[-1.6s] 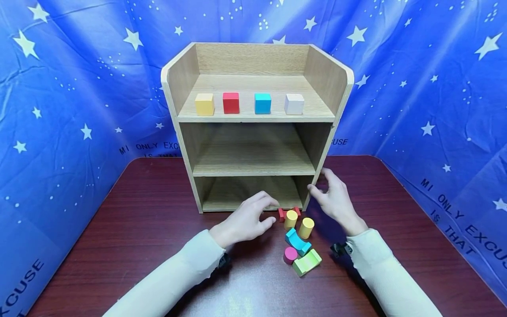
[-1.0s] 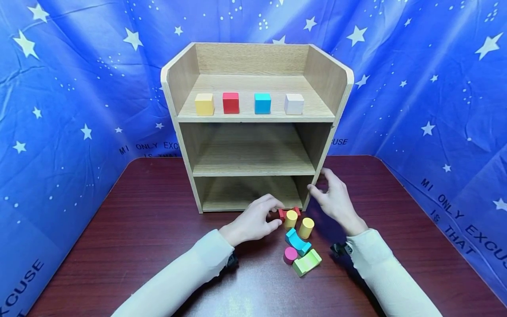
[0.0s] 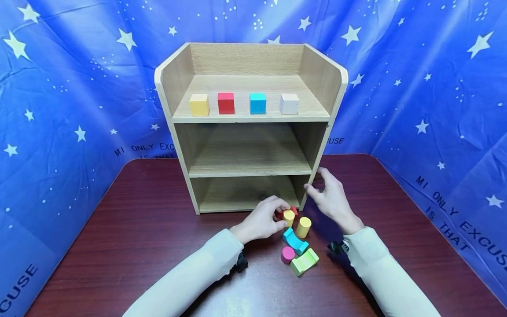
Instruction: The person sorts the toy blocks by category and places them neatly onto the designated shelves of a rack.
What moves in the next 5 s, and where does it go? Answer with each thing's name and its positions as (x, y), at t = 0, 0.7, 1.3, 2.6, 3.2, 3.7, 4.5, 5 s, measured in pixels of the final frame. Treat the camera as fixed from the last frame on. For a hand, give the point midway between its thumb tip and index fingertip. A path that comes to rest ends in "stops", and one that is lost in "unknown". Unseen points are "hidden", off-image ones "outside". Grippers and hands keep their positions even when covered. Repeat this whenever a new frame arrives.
yellow cylinder block: (288, 218) (289, 219) (288, 219) (285, 217) (284, 215) (283, 212) (284, 205) (286, 194)
left hand: (293, 218) (295, 218) (295, 219) (292, 217) (291, 215) (290, 212) (290, 204) (292, 193)

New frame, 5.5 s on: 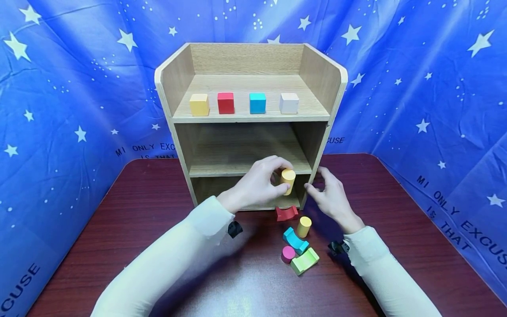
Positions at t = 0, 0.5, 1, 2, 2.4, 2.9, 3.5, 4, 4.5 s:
yellow cylinder block: (288, 180) (287, 166) (286, 158) stops
left hand: (294, 179) (294, 163) (292, 154) (291, 150) (291, 150) (291, 151) (284, 154) (280, 160) (282, 178)

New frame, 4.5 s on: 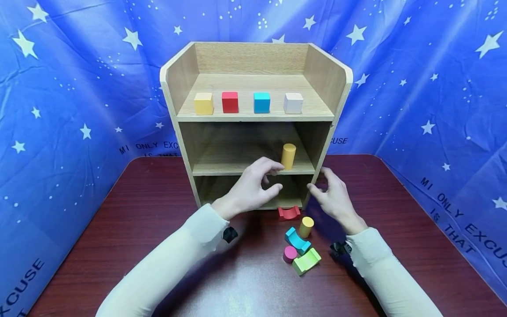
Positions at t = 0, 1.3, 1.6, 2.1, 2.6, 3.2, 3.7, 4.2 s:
magenta cylinder block: (290, 254) (290, 254) (290, 254) (290, 254) (291, 254) (291, 254) (290, 252) (284, 244)
left hand: (286, 178) (297, 236) (298, 245) (296, 250) (297, 255) (296, 257) (296, 255) (291, 246)

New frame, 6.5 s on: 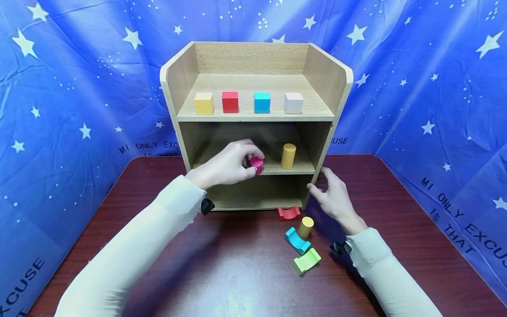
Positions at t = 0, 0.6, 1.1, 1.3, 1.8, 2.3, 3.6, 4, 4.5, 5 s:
left hand: (263, 165) (259, 160) (259, 159) (259, 159) (258, 157) (260, 168) (290, 218) (298, 224) (305, 223) (310, 225)

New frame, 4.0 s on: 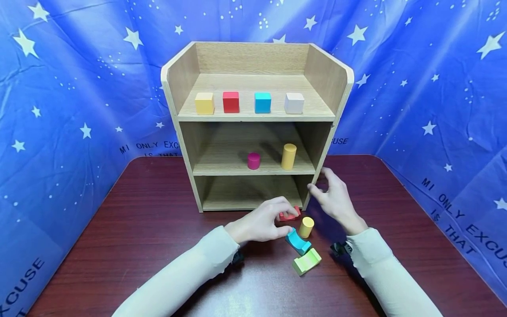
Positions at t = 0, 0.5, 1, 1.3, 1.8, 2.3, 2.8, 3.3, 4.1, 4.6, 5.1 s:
yellow cylinder block: (306, 227) (306, 227) (306, 227) (306, 227) (307, 227) (307, 227) (302, 222) (294, 217) (272, 211) (257, 204) (241, 193)
left hand: (298, 224) (305, 224) (310, 225) (312, 226) (312, 226) (312, 226) (308, 221) (299, 216) (276, 210) (262, 204) (245, 190)

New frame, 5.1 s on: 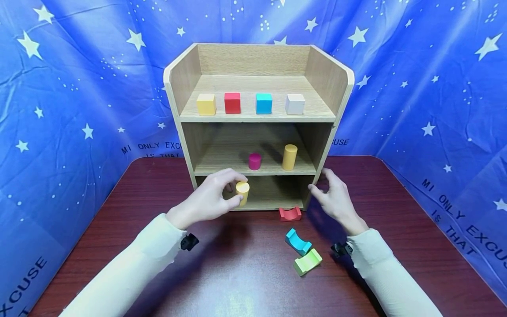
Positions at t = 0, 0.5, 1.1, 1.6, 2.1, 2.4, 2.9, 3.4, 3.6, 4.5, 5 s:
yellow cylinder block: (242, 193) (231, 177) (226, 159) stops
left hand: (247, 190) (235, 173) (229, 153) (227, 150) (227, 150) (227, 150) (230, 148) (230, 151) (233, 157) (266, 197) (285, 218)

